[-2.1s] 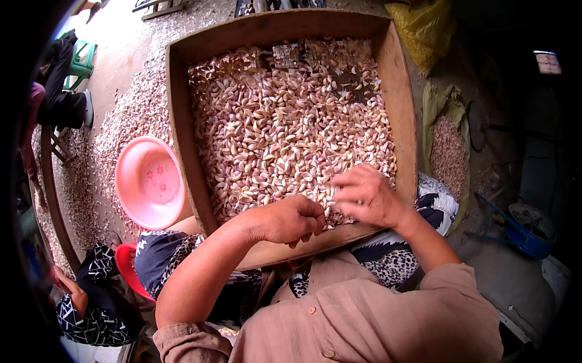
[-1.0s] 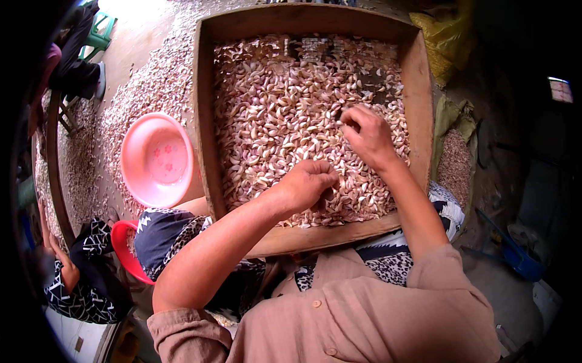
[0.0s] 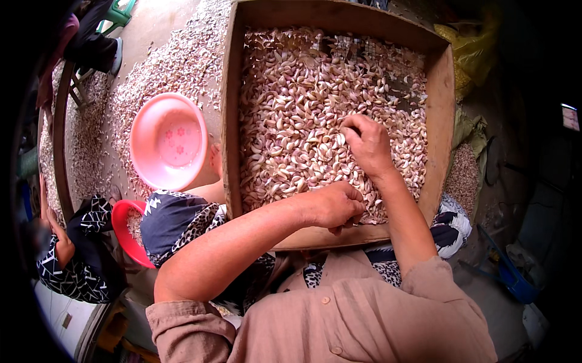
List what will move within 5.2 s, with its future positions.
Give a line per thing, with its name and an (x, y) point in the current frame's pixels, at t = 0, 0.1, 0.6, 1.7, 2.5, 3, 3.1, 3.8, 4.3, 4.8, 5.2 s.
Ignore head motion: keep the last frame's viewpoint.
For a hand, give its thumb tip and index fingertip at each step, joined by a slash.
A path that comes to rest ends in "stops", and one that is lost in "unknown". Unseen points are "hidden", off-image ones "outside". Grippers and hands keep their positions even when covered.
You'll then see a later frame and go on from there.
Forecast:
left hand: (363, 208)/(354, 223) (363, 211)/(354, 225) (349, 170)/(355, 185) (352, 228)/(340, 239) (353, 226)/(341, 238) (349, 234)/(334, 245) (349, 234)/(334, 244) (352, 234)/(341, 242) (358, 236)/(346, 244) (357, 227)/(351, 230) (353, 230)/(343, 233)
right hand: (344, 130)/(347, 130) (349, 132)/(349, 131) (367, 168)/(363, 164) (368, 177)/(366, 167) (373, 171)/(378, 168) (364, 184)/(362, 177) (355, 185)/(352, 177) (361, 212)/(370, 159) (359, 177)/(360, 144) (332, 83)/(344, 45) (285, 147)/(284, 104)

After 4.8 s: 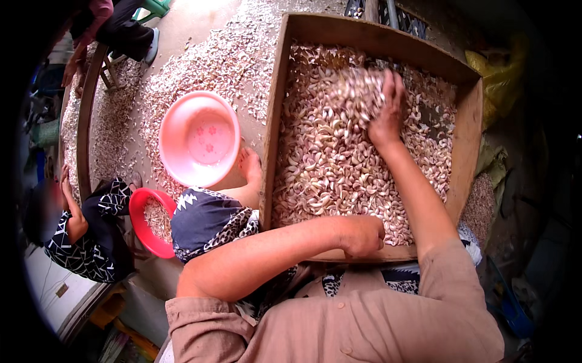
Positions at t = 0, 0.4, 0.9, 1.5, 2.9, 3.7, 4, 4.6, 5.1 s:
left hand: (377, 245)/(370, 248) (374, 247)/(363, 250) (371, 245)/(361, 250) (383, 231)/(368, 238) (375, 167)/(373, 189) (392, 188)/(383, 209) (395, 217)/(379, 233) (392, 236)/(372, 248) (390, 238)/(370, 248)
right hand: (368, 105)/(384, 70) (319, 162)/(322, 121) (388, 219)/(390, 203) (408, 106)/(405, 103) (427, 161)/(443, 146) (424, 92)/(442, 85) (410, 112)/(415, 97) (375, 126)/(385, 110) (347, 142)/(343, 134)

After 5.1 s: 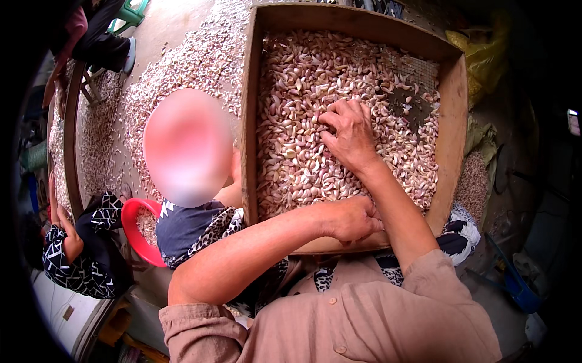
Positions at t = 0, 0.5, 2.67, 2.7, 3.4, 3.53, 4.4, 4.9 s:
left hand: (383, 225)/(363, 237) (383, 211)/(367, 225) (385, 231)/(359, 242) (384, 231)/(358, 242) (380, 235)/(355, 244) (378, 237)/(354, 246) stops
right hand: (329, 130)/(324, 121) (340, 130)/(338, 124) (396, 182)/(396, 169) (403, 183)/(405, 167) (401, 201)/(425, 168) (398, 186)/(422, 158) (349, 169)/(356, 141) (366, 225)/(358, 207)

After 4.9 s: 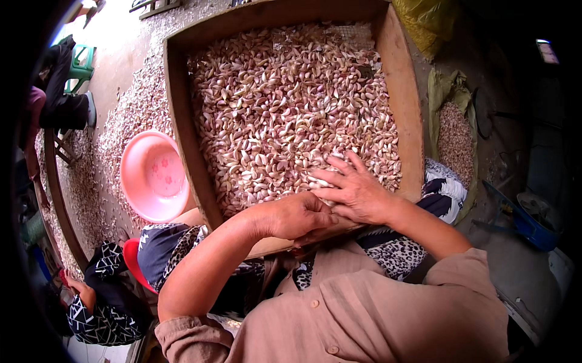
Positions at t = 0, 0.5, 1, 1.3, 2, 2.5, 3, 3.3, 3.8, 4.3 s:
left hand: (337, 221)/(314, 236) (338, 208)/(317, 225) (336, 195)/(321, 215) (331, 191)/(317, 212) (320, 178)/(309, 199) (320, 176)/(308, 199) (317, 169)/(308, 192) (312, 162)/(307, 183) (304, 161)/(313, 180) (330, 209)/(314, 227)
right hand: (334, 209)/(319, 194) (347, 130)/(343, 124) (327, 130)/(326, 129) (343, 169)/(344, 163) (331, 163)/(328, 155) (386, 118)/(381, 116) (379, 118)/(380, 114) (367, 123)/(371, 122) (329, 168)/(324, 157) (374, 152)/(371, 141)

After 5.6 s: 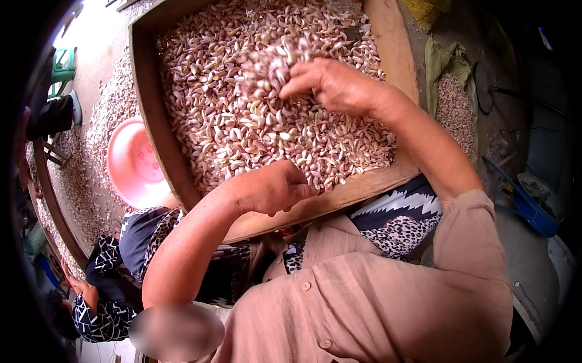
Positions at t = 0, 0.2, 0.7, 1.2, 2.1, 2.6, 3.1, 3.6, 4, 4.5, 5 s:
left hand: (314, 192)/(299, 203) (315, 189)/(298, 202) (313, 189)/(298, 201) (318, 195)/(310, 206) (315, 184)/(300, 199) (311, 142)/(302, 169) (293, 121)/(303, 147) (331, 159)/(306, 187) (330, 155)/(306, 184) (333, 168)/(307, 193) (331, 171)/(308, 195)
right hand: (321, 90)/(286, 94) (361, 85)/(339, 70) (352, 181)/(346, 182) (300, 143)/(285, 149) (313, 60)/(307, 54) (313, 74)/(309, 77) (299, 122)/(296, 117) (285, 55)/(278, 46) (274, 46)/(266, 41) (308, 68)/(306, 63) (331, 85)/(337, 59)

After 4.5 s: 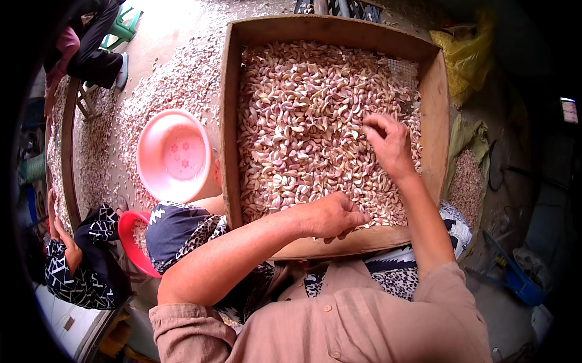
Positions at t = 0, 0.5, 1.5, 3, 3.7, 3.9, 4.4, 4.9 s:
pile of garlic cloves: (326, 134) (327, 133) (327, 137) (327, 137) (327, 137) (327, 137) (326, 145) (324, 152)
left hand: (371, 217)/(345, 233) (368, 220)/(345, 235) (365, 197)/(348, 215) (356, 192)/(354, 205) (357, 221)/(343, 237) (357, 238)/(336, 250) (358, 261)/(332, 268) (355, 275)/(330, 281)
right hand: (370, 129)/(368, 124) (380, 147)/(391, 127) (329, 118)/(328, 114) (380, 187)/(382, 183) (405, 165)/(407, 151) (409, 167)/(408, 154) (395, 172)/(394, 156) (388, 178)/(384, 160)

